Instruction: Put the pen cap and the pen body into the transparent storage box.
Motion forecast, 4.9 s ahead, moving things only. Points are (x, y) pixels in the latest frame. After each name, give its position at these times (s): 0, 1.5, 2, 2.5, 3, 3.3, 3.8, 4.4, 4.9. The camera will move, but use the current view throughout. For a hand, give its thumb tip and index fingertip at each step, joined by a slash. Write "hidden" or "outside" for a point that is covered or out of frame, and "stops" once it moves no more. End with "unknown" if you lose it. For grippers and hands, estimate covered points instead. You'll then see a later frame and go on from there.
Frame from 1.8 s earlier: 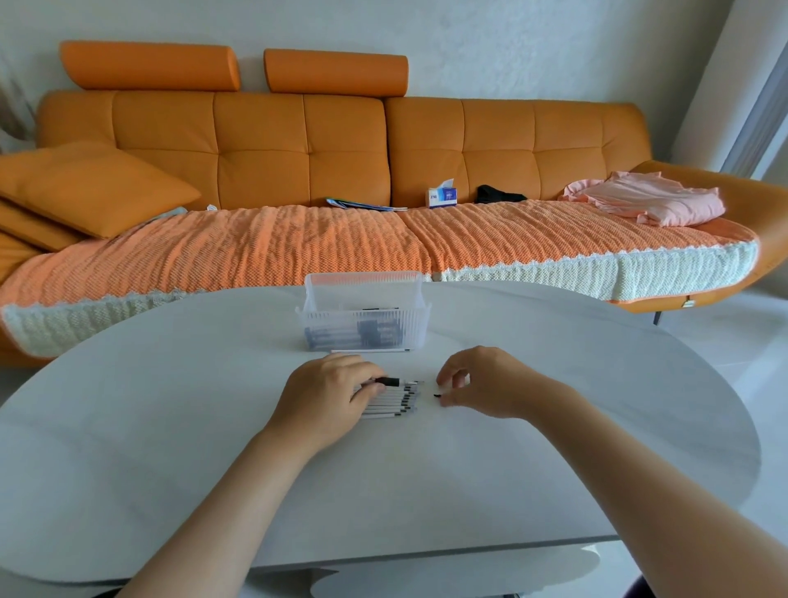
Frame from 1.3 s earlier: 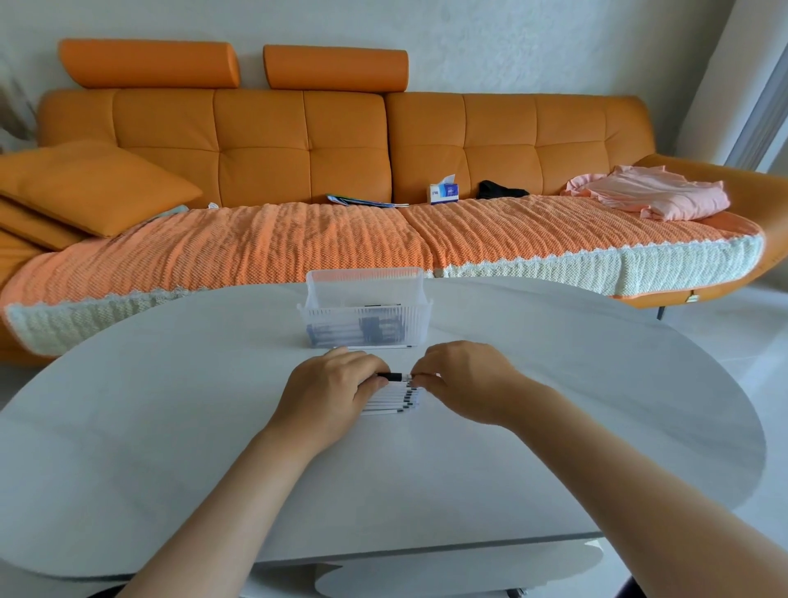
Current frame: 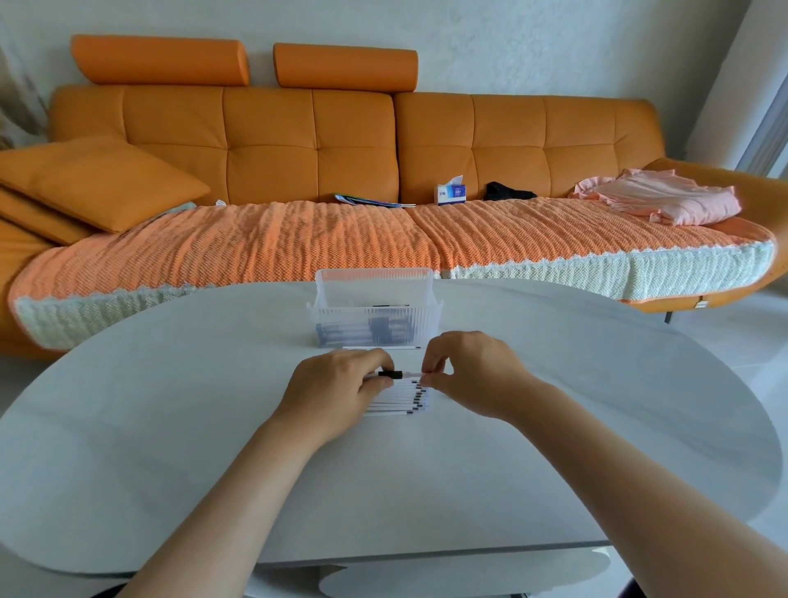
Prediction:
pen body with black grip: (383, 374) (365, 367) (354, 355) (338, 351) (329, 348) (340, 355) (360, 368) (367, 365) (369, 363)
silver pen tip cone: (412, 375) (451, 382) stops
left hand: (391, 375)/(387, 371) (377, 365)/(377, 365) (369, 354)/(367, 350) (353, 344)/(349, 346) (347, 337)/(342, 345) (342, 337)/(348, 339) (377, 364)/(383, 360) (391, 361)/(386, 368) (382, 359)/(384, 362)
right hand: (421, 373)/(428, 372) (443, 347)/(433, 346) (419, 348)/(410, 348) (426, 336)/(420, 341) (425, 341)/(419, 345) (426, 339)/(420, 341) (395, 364)/(382, 346) (410, 362)/(408, 377) (444, 350)/(440, 360)

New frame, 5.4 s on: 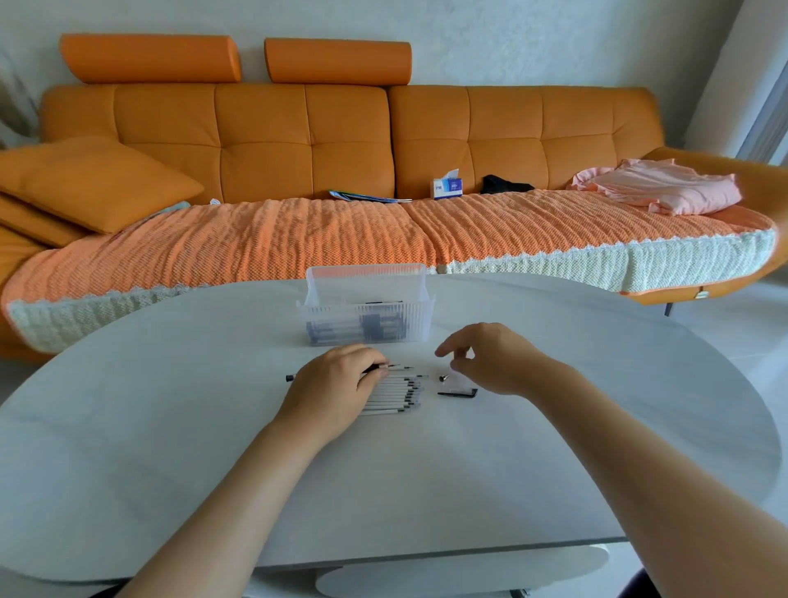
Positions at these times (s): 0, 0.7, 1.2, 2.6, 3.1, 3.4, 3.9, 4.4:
pen body with black grip: (367, 369) (369, 368) (369, 367) (384, 371) (385, 370) (387, 371) (380, 363) (376, 336)
clear pen cap with black clip: (458, 393) (458, 393) (458, 393) (458, 393) (436, 369) (427, 367) (401, 363) (393, 335)
silver pen tip cone: (445, 379) (408, 362) (389, 363) (411, 369) (412, 370) (410, 370) hidden hidden
left hand: (382, 367)/(385, 365) (383, 365)/(385, 364) (383, 368)/(387, 360) (393, 372)/(401, 367) (392, 372)/(400, 366) (395, 374)/(403, 368) (374, 365)/(384, 364) (353, 339)/(354, 336)
right hand: (455, 358)/(436, 353) (408, 363)/(403, 357) (397, 364)/(392, 359) (445, 360)/(445, 357) (434, 370)/(436, 363) (417, 372)/(417, 366) (394, 360)/(402, 377) (386, 336)/(372, 323)

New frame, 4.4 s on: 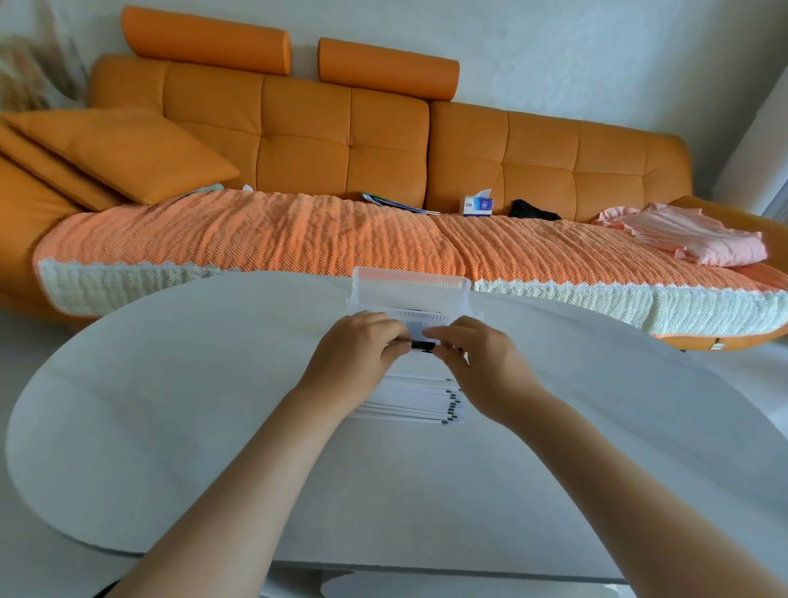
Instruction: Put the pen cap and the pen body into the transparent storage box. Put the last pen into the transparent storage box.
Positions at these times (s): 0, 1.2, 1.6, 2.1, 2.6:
pen body with black grip: (416, 344) (414, 309) stops
clear pen cap with black clip: (436, 345) (431, 311) stops
white pen refill: (411, 377) (411, 377) (429, 376) (439, 358) (439, 362)
left hand: (406, 344)/(407, 341) (421, 356)/(426, 348) (422, 365)/(423, 369) (424, 356)/(423, 360) (427, 359)/(428, 362)
right hand: (438, 345)/(424, 331) (475, 346)/(456, 351) (484, 377)/(478, 378) (467, 361)/(463, 356) (460, 362)/(456, 362)

